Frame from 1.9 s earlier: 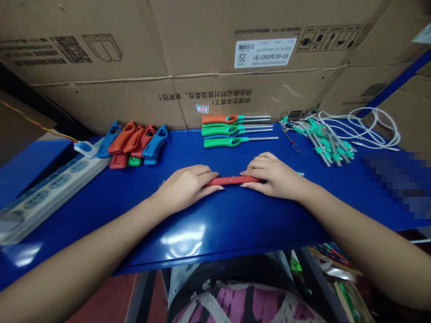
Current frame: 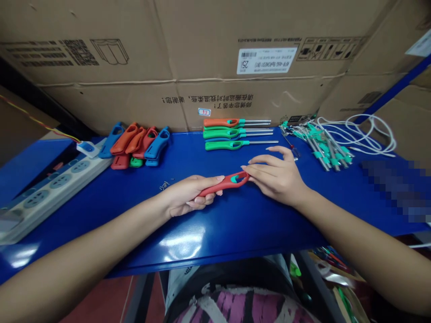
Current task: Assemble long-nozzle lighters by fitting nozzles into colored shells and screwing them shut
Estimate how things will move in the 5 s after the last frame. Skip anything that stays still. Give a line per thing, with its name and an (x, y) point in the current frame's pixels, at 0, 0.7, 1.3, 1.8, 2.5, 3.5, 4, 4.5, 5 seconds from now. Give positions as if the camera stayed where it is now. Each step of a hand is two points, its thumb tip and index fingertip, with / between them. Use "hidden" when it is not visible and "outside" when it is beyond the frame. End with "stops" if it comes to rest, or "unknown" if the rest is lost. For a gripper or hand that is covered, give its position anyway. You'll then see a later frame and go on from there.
red long-nozzle lighter: (232, 181) (219, 169) (229, 182) (231, 178) (235, 185) (234, 186) (241, 181) (253, 188) (247, 198)
small red-handled screwdriver: (293, 149) (293, 149) (293, 149) (293, 149) (293, 149) (293, 149) (293, 149) (300, 144) (188, 176)
left hand: (224, 175)/(221, 193) (211, 165)/(205, 180) (222, 177)/(213, 195) (217, 186)/(220, 172) (224, 196)/(222, 183) (222, 196)/(222, 182) (220, 191)/(220, 178) (224, 201)/(231, 189) (232, 213)/(238, 201)
right hand: (250, 175)/(239, 173) (259, 162)/(258, 156) (244, 179)/(243, 175) (247, 178)/(246, 174) (251, 181)/(251, 183) (248, 185)/(250, 187) (262, 168)/(261, 164) (296, 139)/(300, 142) (208, 170)/(213, 168)

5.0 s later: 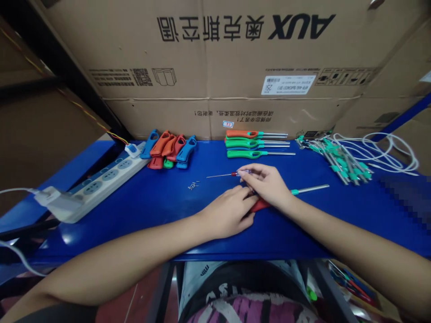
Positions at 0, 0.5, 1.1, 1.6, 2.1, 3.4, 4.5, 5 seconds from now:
red long-nozzle lighter: (268, 202) (265, 202) (278, 194) (277, 192) (279, 193) (281, 192) (278, 191) (275, 193)
small red-handled screwdriver: (232, 174) (220, 175) (280, 159) (305, 162) (295, 163) (283, 167) stops
left hand: (255, 214)/(259, 204) (253, 214)/(258, 204) (253, 206)/(260, 192) (250, 202)/(258, 190) (253, 204)/(262, 192) (255, 194)/(255, 193) (258, 200)/(257, 197) (256, 208)/(260, 191)
right hand: (237, 173)/(239, 172) (227, 173)/(229, 173) (287, 148)/(284, 152) (295, 149)/(301, 158) (281, 161)/(289, 168) (283, 155)/(277, 162) (264, 179)/(264, 154) (265, 177)/(267, 154)

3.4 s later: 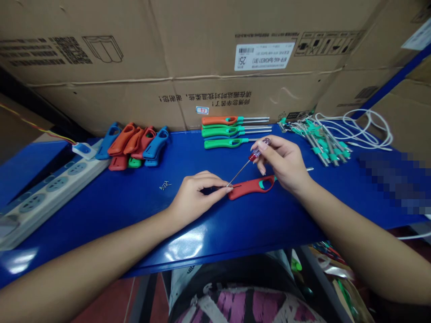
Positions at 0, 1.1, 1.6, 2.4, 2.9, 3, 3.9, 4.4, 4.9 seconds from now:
small red-handled screwdriver: (252, 159) (241, 165) (243, 166) (241, 170) (238, 172) (235, 169) (235, 170) (239, 169) (244, 167)
left hand: (231, 189)/(233, 188) (235, 196)/(235, 192) (235, 204)/(239, 185) stops
right hand: (258, 143)/(254, 151) (236, 174)/(230, 145) (239, 171)/(235, 144) (233, 176)/(227, 156) (239, 168)/(225, 157) (242, 163)/(223, 154) (241, 169)/(221, 159) (237, 169)/(228, 163) (235, 172)/(229, 163)

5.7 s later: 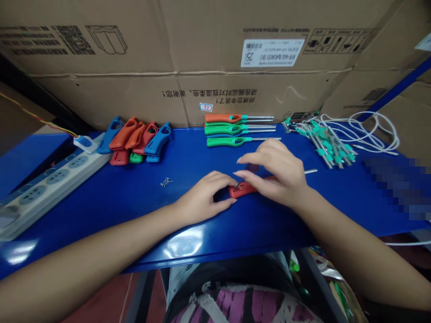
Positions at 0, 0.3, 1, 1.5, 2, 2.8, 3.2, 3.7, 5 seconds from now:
red long-nozzle lighter: (256, 186) (255, 186) (256, 186) (255, 186) (257, 184) (263, 158) (244, 137) stops
small red-handled screwdriver: (249, 170) (240, 171) (240, 174) (241, 174) (295, 157) (385, 127) (336, 138) (328, 141) (328, 141)
left hand: (235, 201)/(240, 189) (234, 200)/(239, 190) (235, 199)/(239, 191) (236, 199)/(239, 192) (237, 199)/(239, 192) (232, 159)/(240, 153) (222, 140)/(227, 135) (220, 142)/(225, 134) (233, 145)/(236, 138)
right hand: (239, 173)/(234, 164) (244, 169)/(228, 162) (237, 174)/(228, 169) (242, 168)/(225, 165) (238, 180)/(228, 180) (319, 138)/(312, 136) (303, 150)/(297, 149) (294, 157)/(289, 154) (293, 155)/(288, 153)

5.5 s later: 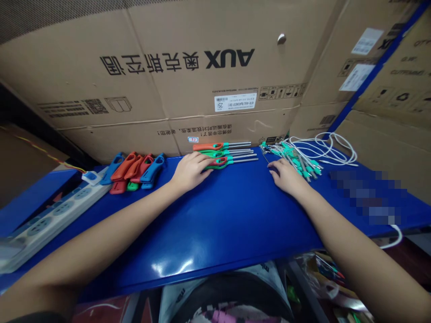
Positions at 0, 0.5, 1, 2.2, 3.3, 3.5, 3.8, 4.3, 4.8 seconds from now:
blue lighter shell half: (152, 168) (152, 168) (156, 164) (223, 196) (222, 191) stops
blue lighter shell half: (153, 170) (153, 170) (157, 167) (222, 200) (228, 205) stops
left hand: (212, 169)/(215, 163) (203, 176)/(205, 173) (162, 169)/(155, 162) (217, 204)/(222, 191) (220, 206)/(220, 199) (220, 217)/(220, 205) (217, 214)/(217, 204) stops
right hand: (271, 170)/(266, 167) (250, 176)/(246, 173) (249, 179)/(246, 175) (243, 192)/(239, 189) (246, 197)/(259, 199) (259, 175)/(266, 181) (291, 169)/(291, 167) (290, 170)/(294, 167) (290, 165)/(293, 165)

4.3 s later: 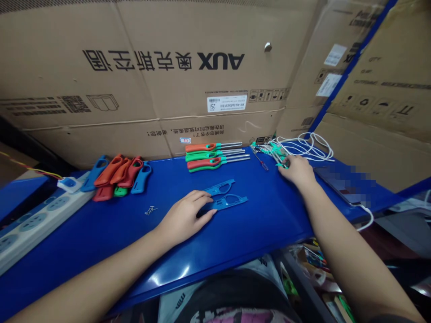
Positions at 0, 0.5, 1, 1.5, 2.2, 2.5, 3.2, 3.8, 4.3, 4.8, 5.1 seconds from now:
blue lighter shell half: (218, 188) (219, 190) (218, 192) (213, 196) stops
blue lighter shell half: (226, 202) (226, 203) (221, 207) (211, 213) stops
metal nozzle with green collar and wires: (281, 160) (280, 157) (268, 145) (248, 182) (235, 199) (237, 199) (237, 203) (240, 216) stops
left hand: (215, 211)/(215, 204) (215, 212)/(216, 205) (208, 215)/(210, 208) (209, 205)/(206, 180) (200, 192)/(203, 191) (202, 192)/(202, 187) (205, 203)/(207, 203) (205, 211)/(211, 209) (207, 213)/(211, 211) (206, 214)/(211, 212) (202, 218)/(212, 211)
right hand: (280, 167)/(283, 165) (279, 162)/(282, 162) (278, 149)/(279, 154) (261, 185)/(259, 186) (247, 202)/(242, 197) (252, 198)/(246, 200) (249, 206)/(241, 203) (251, 217)/(247, 216) (249, 216)/(245, 216) stops

